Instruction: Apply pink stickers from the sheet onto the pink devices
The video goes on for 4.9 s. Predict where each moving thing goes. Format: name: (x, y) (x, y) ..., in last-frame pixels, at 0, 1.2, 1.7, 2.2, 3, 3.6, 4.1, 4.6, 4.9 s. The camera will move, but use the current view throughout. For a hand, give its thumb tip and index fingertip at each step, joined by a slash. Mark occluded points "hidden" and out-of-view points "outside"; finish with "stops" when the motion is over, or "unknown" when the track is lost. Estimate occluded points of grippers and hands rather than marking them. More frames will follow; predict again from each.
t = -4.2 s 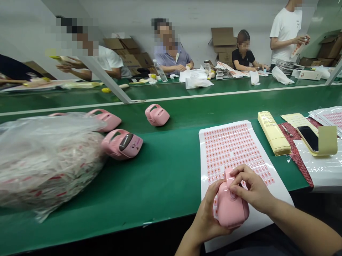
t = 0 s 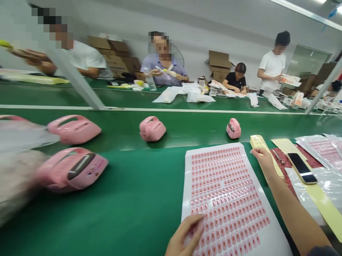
pink device with handle: (153, 129) (180, 144) (239, 201) (223, 240) (221, 216) (219, 217) (210, 210) (184, 222) (187, 221)
left hand: (198, 223)/(201, 214) (184, 157)/(181, 156) unknown
right hand: (251, 151)/(251, 152) (224, 167)/(224, 169) (214, 227)/(216, 223) (237, 197)/(239, 197) (221, 204)/(225, 208) (224, 202)/(223, 207) (252, 166)/(251, 169) (263, 147)/(262, 147) (236, 199)/(233, 195)

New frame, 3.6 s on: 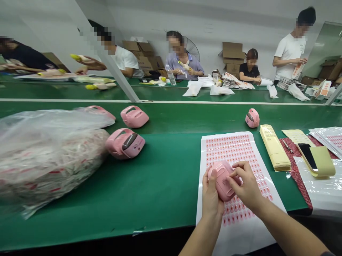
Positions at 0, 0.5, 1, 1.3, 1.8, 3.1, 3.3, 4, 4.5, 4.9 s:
pink device with handle: (223, 181) (217, 180) (198, 188) (201, 187) (197, 188) (210, 189) (210, 189) (212, 193) (197, 188) (197, 192)
left hand: (214, 168)/(213, 166) (200, 176)/(206, 166) (177, 189)/(189, 174) (181, 188)/(194, 173) (178, 191)/(195, 175) (199, 190)/(213, 177) (201, 190)/(217, 177) (200, 189)/(211, 177) (176, 190)/(187, 178) (182, 198)/(187, 179)
right hand: (229, 175)/(229, 180) (257, 150)/(257, 153) (271, 136)/(271, 136) (242, 178)/(240, 175) (212, 225)/(210, 228) (220, 185)/(218, 191) (220, 188)/(217, 192) (224, 184)/(225, 174) (209, 229)/(206, 218) (213, 224)/(212, 225)

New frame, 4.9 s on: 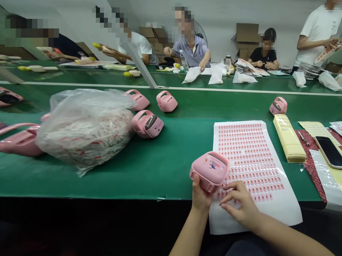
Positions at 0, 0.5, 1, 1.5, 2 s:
pink device with handle: (209, 171) (233, 189) stops
left hand: (197, 174)/(200, 159) (236, 207)/(225, 177) (237, 209)/(226, 179) stops
right hand: (224, 200)/(222, 201) (235, 183)/(236, 183) (236, 184)/(237, 186) (239, 187)/(237, 186) (237, 191)/(232, 183)

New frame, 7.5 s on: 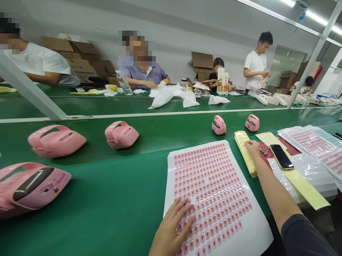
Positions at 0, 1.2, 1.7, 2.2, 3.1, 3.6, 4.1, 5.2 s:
pink device with handle: (121, 134) (121, 134) (121, 134) (121, 134) (121, 134) (138, 135) (153, 147) (199, 221)
left hand: (190, 217)/(193, 206) (190, 217)/(193, 207) (191, 217)/(193, 207) (191, 217)/(193, 207) (149, 185)/(149, 180) (137, 132)/(136, 133) (158, 163)/(152, 158) unknown

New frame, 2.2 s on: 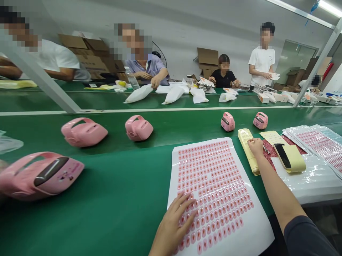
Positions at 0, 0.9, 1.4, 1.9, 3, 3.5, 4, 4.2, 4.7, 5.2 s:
pink device with handle: (139, 129) (139, 129) (144, 129) (156, 141) (194, 222) (155, 234) (184, 221) stops
left hand: (193, 211)/(195, 201) (153, 178)/(154, 173) (143, 126)/(142, 127) (161, 157)/(156, 152) unknown
right hand: (250, 142)/(248, 142) (204, 168)/(202, 170) (202, 171)/(199, 172) (204, 166)/(205, 166) (213, 189)/(214, 189) (191, 226)/(196, 222) (198, 206)/(205, 206) (198, 206)/(204, 207) (196, 209)/(202, 210) (197, 208)/(202, 210)

